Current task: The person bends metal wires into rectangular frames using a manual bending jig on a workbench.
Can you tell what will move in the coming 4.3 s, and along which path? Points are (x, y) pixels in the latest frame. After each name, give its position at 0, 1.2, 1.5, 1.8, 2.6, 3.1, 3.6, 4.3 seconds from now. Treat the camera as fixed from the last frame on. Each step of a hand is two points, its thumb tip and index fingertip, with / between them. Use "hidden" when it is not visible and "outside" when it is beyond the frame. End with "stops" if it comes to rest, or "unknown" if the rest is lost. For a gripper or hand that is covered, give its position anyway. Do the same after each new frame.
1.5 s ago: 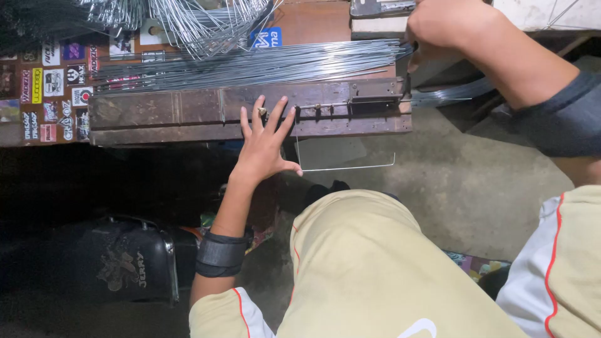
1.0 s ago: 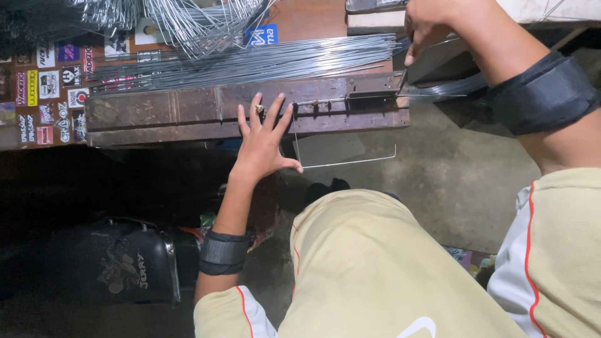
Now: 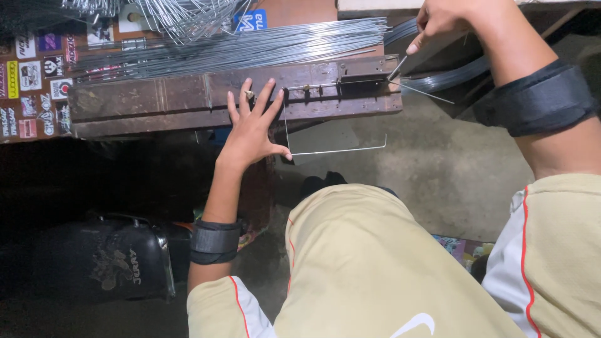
metal bending tool with handle: (408, 54) (422, 64) (424, 66) (426, 69) (425, 79) (423, 83) stops
right hand: (410, 52)/(422, 33) (423, 66)/(442, 57) (425, 68)/(444, 67) (427, 72)/(444, 69) (425, 80)/(445, 88) (423, 86)/(438, 93) (421, 88)/(437, 107) (421, 87)/(433, 93)

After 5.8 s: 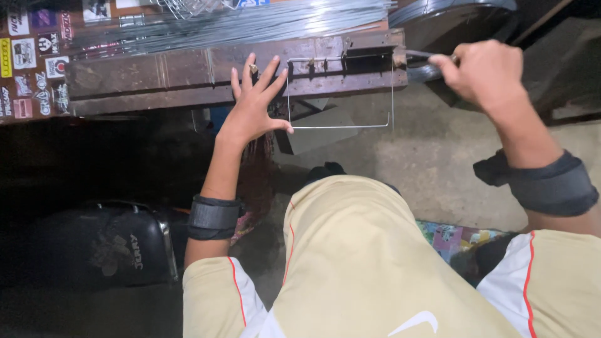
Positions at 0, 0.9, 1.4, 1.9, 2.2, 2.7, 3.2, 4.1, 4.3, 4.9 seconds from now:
bent wire frame: (339, 127) (341, 119) (337, 101) (348, 127) (348, 131) (360, 137) (359, 134) (355, 129) stops
metal bending tool with handle: (436, 56) (404, 86) (393, 85) (392, 31) (406, 8) (403, 13) (409, 26) (388, 36) (412, 41) (419, 4)
left hand: (292, 136)/(286, 71) (293, 124)/(285, 84) (300, 104)/(297, 78) (320, 56)/(319, 42) (317, 44)/(316, 35) (321, 54)/(313, 43) (319, 62)/(312, 37) stops
right hand: (431, 59)/(461, 65) (391, 100)/(390, 100) (380, 89)/(381, 82) (385, 39)/(388, 38) (388, 30)/(394, 28) (389, 28)/(391, 26) (390, 50)/(400, 34) (380, 45)/(384, 36) (406, 46)/(412, 42) (419, 9)/outside

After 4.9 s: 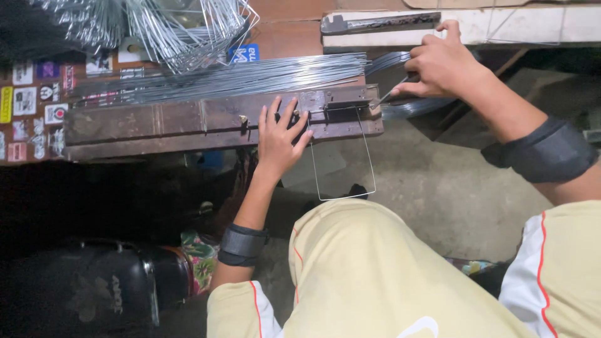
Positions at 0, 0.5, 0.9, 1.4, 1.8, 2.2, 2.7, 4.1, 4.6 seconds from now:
bent wire frame: (347, 196) (347, 202) (346, 202) (347, 198) (344, 199) (343, 200) (336, 201) (320, 204) (318, 203)
metal bending tool with handle: (399, 85) (370, 78) (369, 85) (376, 89) (378, 92) (379, 92) (382, 91) (386, 97) (387, 100)
right hand: (399, 91)/(421, 71) (375, 87)/(385, 58) (372, 93)/(384, 64) (379, 90)/(400, 64) (382, 92)/(408, 67) (382, 93)/(411, 70) (383, 94)/(408, 75) (385, 98)/(409, 101) (385, 102)/(418, 107)

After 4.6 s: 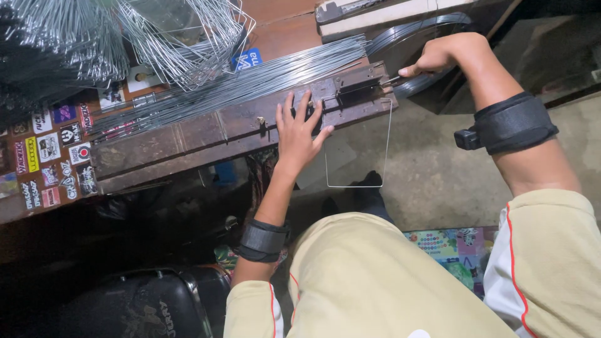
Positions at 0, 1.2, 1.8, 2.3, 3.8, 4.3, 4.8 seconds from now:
bent wire frame: (355, 186) (350, 187) (346, 189) (343, 190) (358, 182) (370, 176) (376, 170)
metal bending tool with handle: (402, 76) (404, 80) (405, 87) (403, 90) (390, 120) (404, 100) (408, 91)
left hand: (331, 130)/(320, 104) (330, 129)/(319, 104) (331, 128)/(319, 104) (329, 129)/(317, 103) (326, 135)/(316, 136) (330, 127)/(329, 132) (334, 123)/(332, 128)
right hand: (402, 77)/(434, 77) (402, 82)/(433, 93) (401, 88)/(427, 109) (400, 90)/(426, 109) (387, 131)/(389, 120) (391, 117)/(387, 116) (394, 111)/(387, 111)

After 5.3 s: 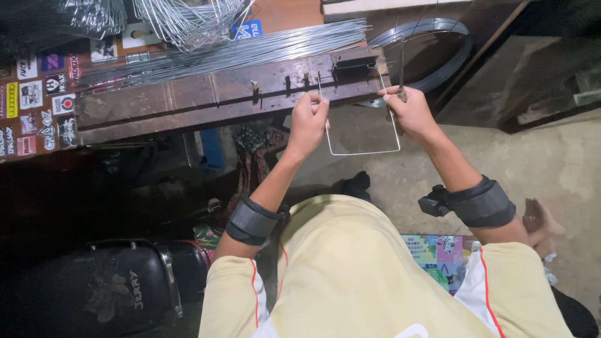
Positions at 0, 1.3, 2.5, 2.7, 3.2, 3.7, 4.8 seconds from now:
bent wire frame: (365, 153) (360, 150) (253, 147) (246, 156) (261, 153) (303, 128) (337, 126)
metal bending tool with handle: (402, 80) (408, 74) (336, 44) (316, 63) (318, 69) (323, 67) (323, 67)
left hand: (327, 100)/(324, 104) (323, 78)/(324, 62) (213, 106)/(208, 85) (214, 117)/(213, 95) (231, 119)/(230, 94) (247, 73)/(232, 46) (286, 69)/(277, 37)
right hand: (385, 96)/(379, 94) (390, 85)/(388, 78) (334, 60)/(327, 41) (320, 69)/(309, 56) (331, 69)/(310, 50) (334, 109)/(327, 72) (365, 99)/(358, 75)

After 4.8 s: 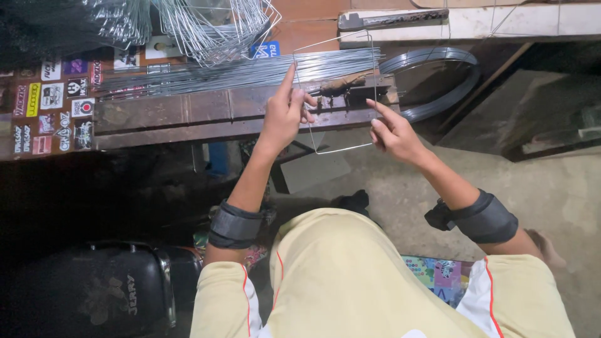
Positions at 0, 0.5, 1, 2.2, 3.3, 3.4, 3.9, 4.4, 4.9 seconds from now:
bent wire frame: (346, 148) (350, 152) (344, 157) (345, 142) (281, 49) (262, 24) outside outside hidden
left hand: (301, 92)/(294, 62) (313, 101)/(313, 69) (318, 107)/(325, 79) (287, 96)/(276, 73) (260, 75)/(193, 7) (240, 51)/outside outside outside (195, 6)/outside
right hand: (373, 123)/(367, 100) (373, 125)/(364, 101) (367, 130)/(357, 107) (374, 117)/(365, 106) (316, 28)/outside (302, 7)/outside outside outside outside

